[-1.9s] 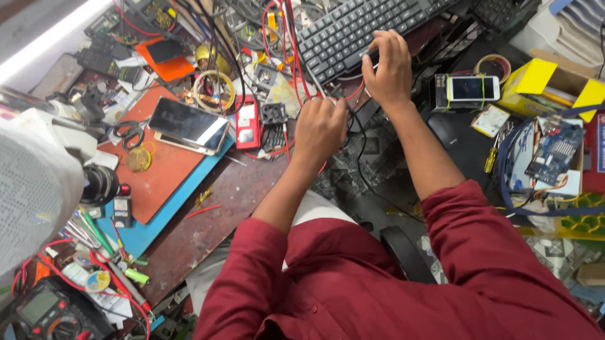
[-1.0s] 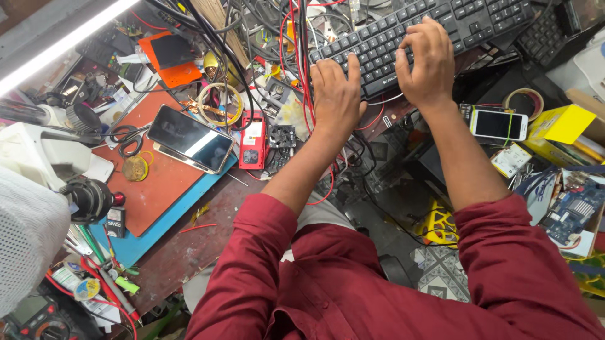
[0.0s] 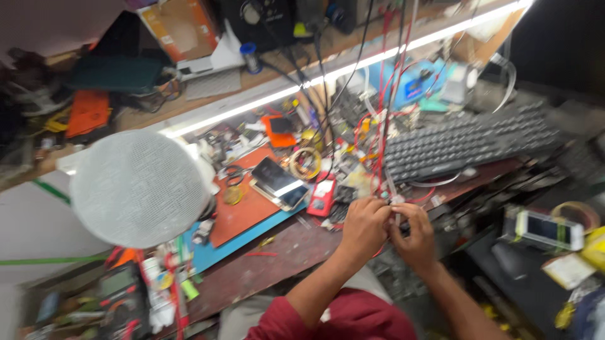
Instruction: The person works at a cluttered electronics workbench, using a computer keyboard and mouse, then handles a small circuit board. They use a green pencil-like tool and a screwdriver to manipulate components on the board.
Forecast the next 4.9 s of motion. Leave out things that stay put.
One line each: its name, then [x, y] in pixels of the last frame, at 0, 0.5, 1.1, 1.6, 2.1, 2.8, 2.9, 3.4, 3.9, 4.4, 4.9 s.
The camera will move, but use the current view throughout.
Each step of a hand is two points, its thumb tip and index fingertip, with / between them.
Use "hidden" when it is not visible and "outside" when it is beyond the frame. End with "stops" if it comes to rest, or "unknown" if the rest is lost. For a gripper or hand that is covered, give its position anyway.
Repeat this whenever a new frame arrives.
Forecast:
black computer mouse: [509, 260] [536, 273] [518, 261] [508, 263] [503, 264] [502, 262] [501, 261] [501, 261] [502, 262] [503, 263] [507, 264]
left hand: [389, 217]/[389, 207] [460, 314]/[444, 304] [403, 290]/[412, 274] [401, 293]/[405, 277] [403, 296]/[405, 280] [400, 295]/[405, 279] [402, 295]/[405, 279] [402, 295]/[404, 279] [399, 295]/[402, 280] [408, 290]/[397, 289] [396, 288]/[404, 280]
right hand: [390, 215]/[393, 203] [504, 247]/[523, 240] [495, 238]/[499, 222] [468, 249]/[468, 236] [485, 239]/[496, 224] [485, 234]/[497, 221] [482, 235]/[494, 219] [484, 229]/[496, 219] [484, 233]/[496, 225] [485, 247]/[493, 233] [496, 247]/[506, 240]

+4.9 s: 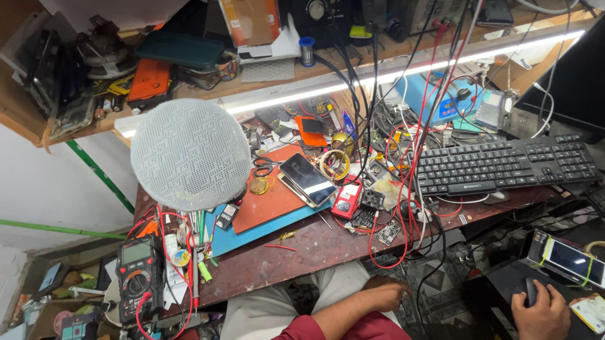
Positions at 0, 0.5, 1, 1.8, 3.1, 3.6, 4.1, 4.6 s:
left hand: [415, 300]/[423, 295] [423, 302]/[433, 292] [295, 253]/[295, 246] [294, 256]/[280, 233] [292, 253]/[280, 234] [291, 252]/[280, 235] [291, 249]/[275, 228] [290, 251]/[279, 234]
right hand: [526, 271]/[537, 265] [456, 266]/[468, 256] [310, 250]/[305, 236] [296, 254]/[294, 230] [296, 251]/[295, 225] stops

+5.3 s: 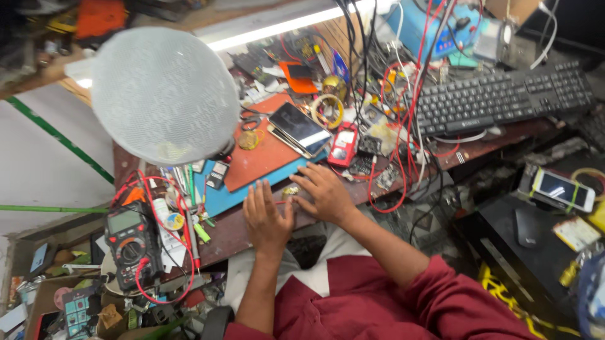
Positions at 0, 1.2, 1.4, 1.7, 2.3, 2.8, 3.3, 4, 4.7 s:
black computer mouse: [527, 228] [537, 217] [532, 219] [539, 220] [552, 219] [551, 215] [547, 215] hidden hidden
left hand: [291, 196]/[265, 176] [462, 239]/[461, 236] [482, 228]/[487, 202] [512, 227]/[518, 195] [513, 252]/[535, 210] [512, 249]/[534, 212] [508, 223]/[529, 194] [453, 125]/[461, 105] [439, 135]/[439, 109]
right hand: [296, 197]/[292, 175] [529, 205]/[547, 190] [523, 204]/[537, 190] [530, 203]/[547, 190] [540, 203]/[559, 189] [537, 205]/[554, 189] [529, 205]/[557, 189] unknown

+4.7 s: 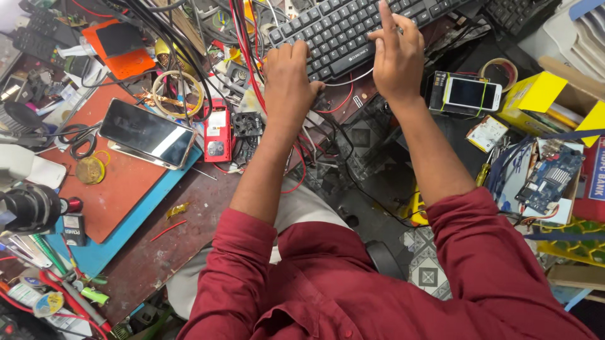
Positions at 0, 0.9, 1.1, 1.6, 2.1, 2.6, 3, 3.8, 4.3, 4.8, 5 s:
left hand: [322, 85]/[308, 55] [323, 84]/[319, 58] [323, 84]/[318, 58] [322, 84]/[318, 59] [320, 78]/[321, 59] [323, 63]/[331, 48] [327, 84]/[328, 74] [357, 126]/[365, 93] [367, 162]/[384, 118] [382, 174]/[400, 132] [384, 175]/[402, 133]
right hand: [373, 23]/outside [359, 29]/outside [362, 21]/outside [352, 21]/outside [368, 22]/outside [346, 30]/outside [319, 66]/[324, 22] [369, 98]/[395, 71] [416, 131]/[437, 112] [425, 136]/[451, 110] [431, 134]/[444, 116]

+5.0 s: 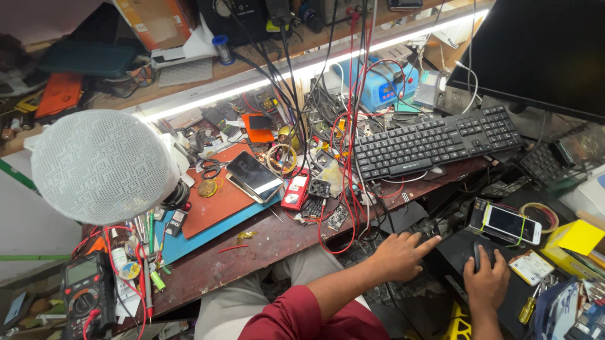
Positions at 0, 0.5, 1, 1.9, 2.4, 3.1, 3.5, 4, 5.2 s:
left hand: [421, 270]/[442, 235] [435, 279]/[455, 245] [431, 284]/[451, 251] [422, 267]/[432, 237] [390, 223]/[395, 198] [388, 225]/[393, 204] [388, 224]/[394, 207] [389, 225]/[393, 208] [321, 243]/[327, 228]
right hand: [468, 241]/[480, 228] [469, 244]/[481, 228] [468, 243]/[482, 228] [435, 241]/[455, 223] [376, 216]/[389, 186] [447, 227]/[469, 215] [455, 236]/[476, 220] [463, 238]/[473, 227] [344, 214]/[358, 197]

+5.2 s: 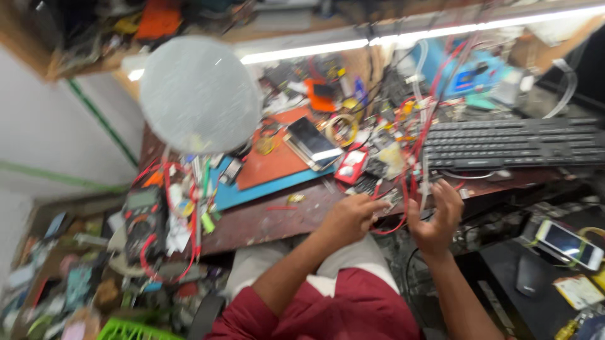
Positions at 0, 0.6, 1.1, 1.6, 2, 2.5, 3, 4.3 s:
left hand: [377, 219]/[388, 206] [284, 221]/[288, 210] [287, 201]/[277, 181] [294, 201]/[284, 178] [296, 201]/[284, 177] [299, 205]/[287, 180] [301, 205]/[288, 180] [493, 312]/[495, 283]
right hand: [411, 195]/[435, 180] [291, 206]/[290, 196] [292, 201]/[292, 186] [294, 200]/[287, 176] [295, 201]/[289, 175] [293, 203]/[292, 175] [291, 205]/[288, 180] [530, 254]/[567, 242]

